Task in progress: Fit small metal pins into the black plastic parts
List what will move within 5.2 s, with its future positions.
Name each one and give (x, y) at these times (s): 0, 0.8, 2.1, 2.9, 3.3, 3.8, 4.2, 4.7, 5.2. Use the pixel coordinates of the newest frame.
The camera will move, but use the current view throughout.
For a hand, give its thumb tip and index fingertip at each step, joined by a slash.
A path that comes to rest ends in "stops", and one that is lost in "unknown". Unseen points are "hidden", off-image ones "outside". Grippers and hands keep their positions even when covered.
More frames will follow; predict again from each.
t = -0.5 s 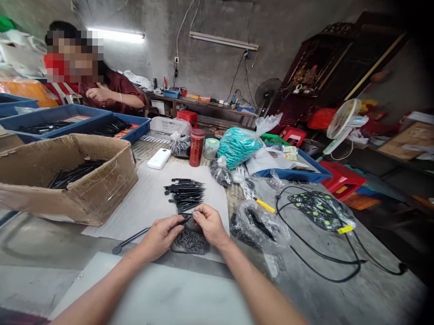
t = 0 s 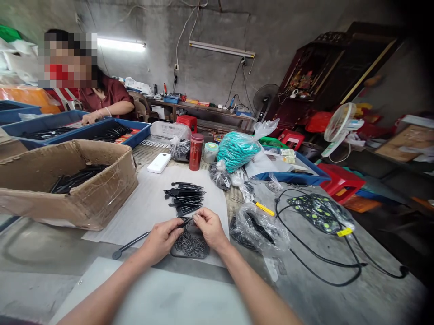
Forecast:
black plastic stick part: (185, 221) (183, 184) hidden hidden hidden hidden hidden hidden hidden
black plastic stick part: (130, 244) (130, 244) (144, 234) (175, 221) (181, 221) stops
left hand: (181, 228)/(187, 225) (181, 187)/(184, 187) (142, 235)/(142, 239) (174, 222)/(173, 225) (179, 226)/(185, 226) (182, 228)/(185, 230) stops
right hand: (194, 216)/(195, 221) (203, 210)/(201, 216) (197, 217)/(195, 222) (195, 223)/(193, 226) (196, 218)/(192, 214) (191, 217)/(193, 220) stops

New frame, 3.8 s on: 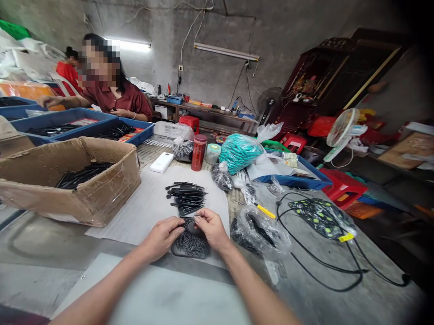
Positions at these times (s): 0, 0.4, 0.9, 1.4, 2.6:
right hand: (194, 217)/(195, 219) (194, 217)/(195, 220) (194, 217)/(195, 222) (195, 217)/(196, 222) (259, 228)/(250, 225)

